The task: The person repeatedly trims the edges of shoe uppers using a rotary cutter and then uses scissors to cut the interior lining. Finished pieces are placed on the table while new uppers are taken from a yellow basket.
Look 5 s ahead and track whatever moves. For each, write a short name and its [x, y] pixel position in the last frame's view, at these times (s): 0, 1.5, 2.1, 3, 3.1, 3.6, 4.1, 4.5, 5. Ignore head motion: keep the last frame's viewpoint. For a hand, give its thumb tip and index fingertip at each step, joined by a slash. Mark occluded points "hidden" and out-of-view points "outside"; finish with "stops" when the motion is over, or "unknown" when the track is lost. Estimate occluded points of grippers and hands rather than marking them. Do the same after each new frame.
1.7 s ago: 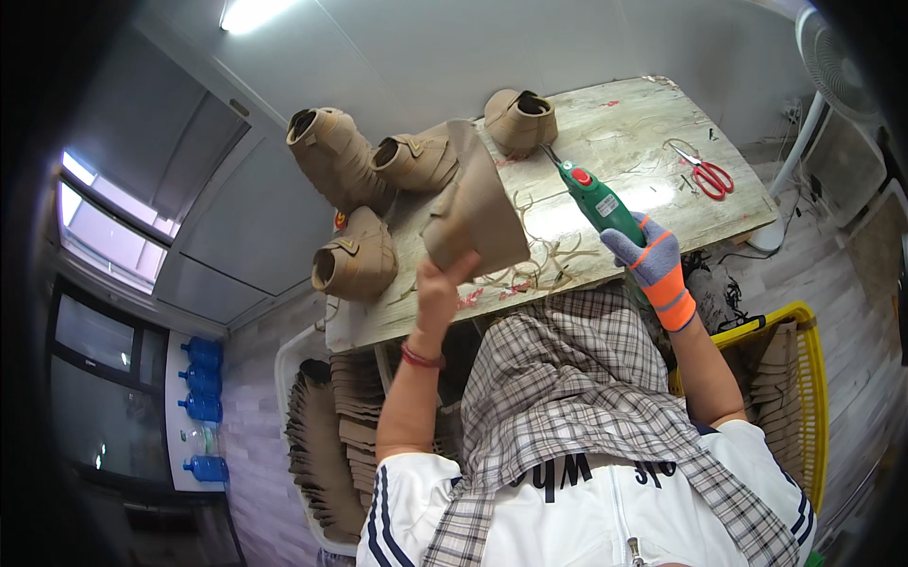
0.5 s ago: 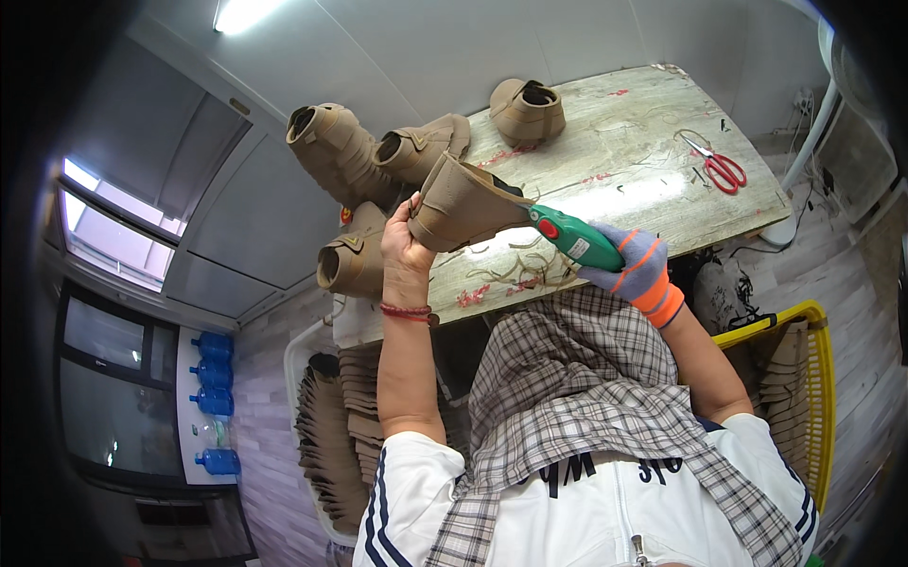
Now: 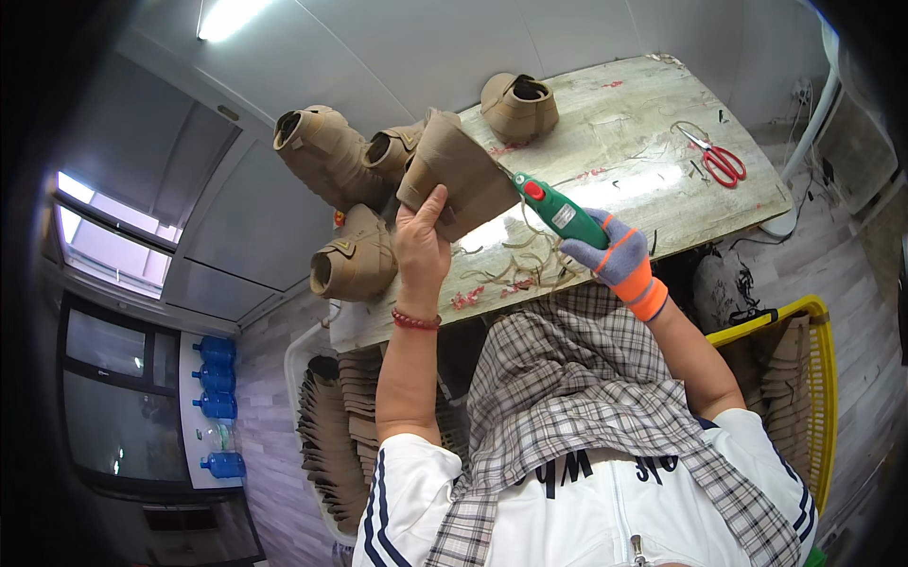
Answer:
green electric rotary cutter: [562, 215] [666, 174] [664, 178] [679, 168] stops
red-handled scissors: [714, 156] [714, 156] [714, 156] [714, 156] [714, 156] [722, 161] [697, 189] [545, 349] [546, 347]
tan shoe upper: [454, 177] [353, 257] [353, 257] [393, 251] [432, 252] [451, 141] [506, 368] [507, 376] [517, 369]
bunch of tan trimming scraps: [528, 258] [528, 258] [520, 333] [490, 319] stops
left hand: [439, 190]/[439, 169] [489, 228]/[462, 204] [546, 383]/[563, 365] [403, 289]/[387, 290] [432, 298]/[422, 291] [443, 182]/[437, 168] [421, 359]/[446, 372] [438, 383]/[463, 380] [484, 369]/[487, 355]
right hand: [564, 246]/[578, 213] [685, 195]/[706, 177] [681, 204]/[703, 186] [744, 167]/[746, 152] [738, 171]/[740, 156] [738, 186]/[744, 170] [710, 203]/[711, 176] [584, 350]/[575, 328] [588, 349]/[580, 325]

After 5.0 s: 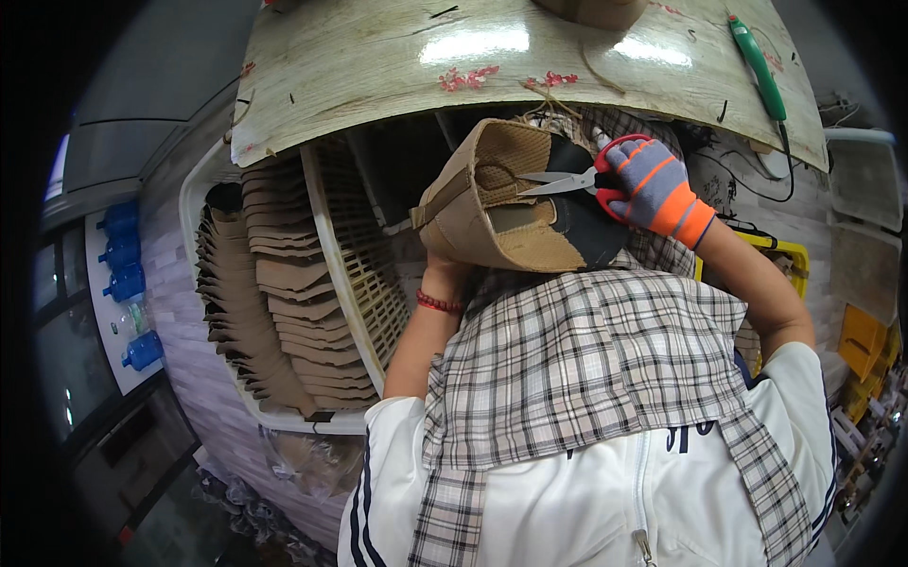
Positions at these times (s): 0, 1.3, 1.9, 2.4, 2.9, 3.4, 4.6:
red-handled scissors: [589, 180] [575, 172] [596, 172] [594, 175] [594, 181] [593, 183] [586, 244]
tan shoe upper: [504, 198] [507, 192] [509, 194] [512, 194] [512, 194] [515, 191] [503, 222]
left hand: [462, 192]/[465, 172] [464, 179]/[470, 163] [474, 186]/[472, 168] [478, 191]/[472, 175] [486, 191]/[478, 173] [489, 191]/[481, 171] [469, 259]/[463, 228]
right hand: [609, 197]/[609, 165] [600, 176]/[600, 151] [616, 182]/[619, 160] [613, 191]/[620, 167] [616, 195]/[620, 166] [612, 194]/[619, 174] [610, 255]/[609, 232]

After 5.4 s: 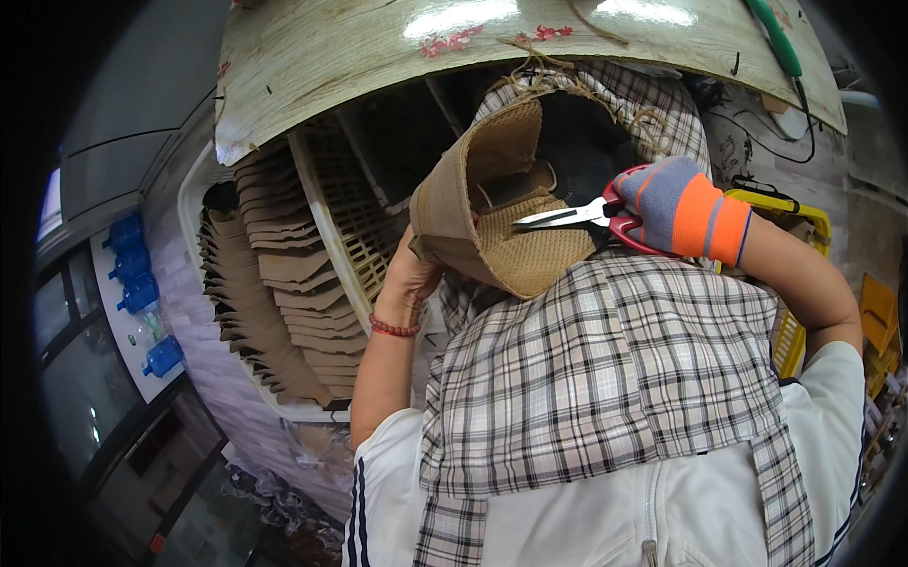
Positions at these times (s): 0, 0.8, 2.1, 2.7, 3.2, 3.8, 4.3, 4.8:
red-handled scissors: [596, 213] [553, 191] [603, 201] [580, 200] [562, 201] [558, 197] [559, 165] [556, 161]
left hand: [472, 241]/[469, 217] [472, 236]/[477, 217] [477, 242]/[479, 213] [480, 242]/[478, 210] [480, 241]/[475, 208] [469, 237]/[471, 214] [434, 169]/[440, 150] [441, 162]/[444, 141]
right hand: [623, 221]/[623, 198] [586, 189]/[583, 165] [626, 228]/[635, 194] [599, 226]/[618, 191] [579, 249]/[606, 192] [579, 224]/[601, 197] [556, 176]/[613, 209] [537, 170]/[607, 211]

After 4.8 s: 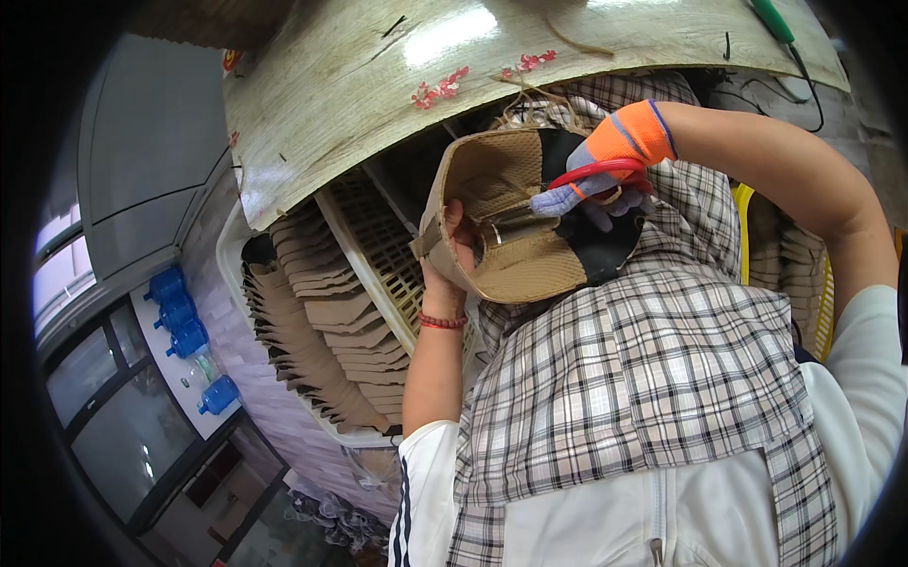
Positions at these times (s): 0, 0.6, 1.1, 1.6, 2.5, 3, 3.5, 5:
red-handled scissors: [556, 189] [553, 200] [559, 196] [552, 192] [598, 191] [606, 190] [620, 157] [621, 136]
tan shoe upper: [514, 215] [515, 218] [516, 217] [517, 215] [517, 207] [512, 216] [286, 108] [294, 66]
left hand: [454, 205]/[455, 182] [451, 206]/[454, 192] [458, 210]/[456, 197] [445, 207]/[448, 198] [462, 189]/[473, 178] [432, 209]/[451, 185] [271, 117]/[289, 97] unknown
right hand: [536, 204]/[616, 227] [544, 226]/[612, 231] [540, 213]/[610, 234] [564, 217]/[603, 232] [610, 167]/[638, 237] [622, 210]/[631, 205] [647, 175]/[628, 203] [626, 156]/[619, 175]

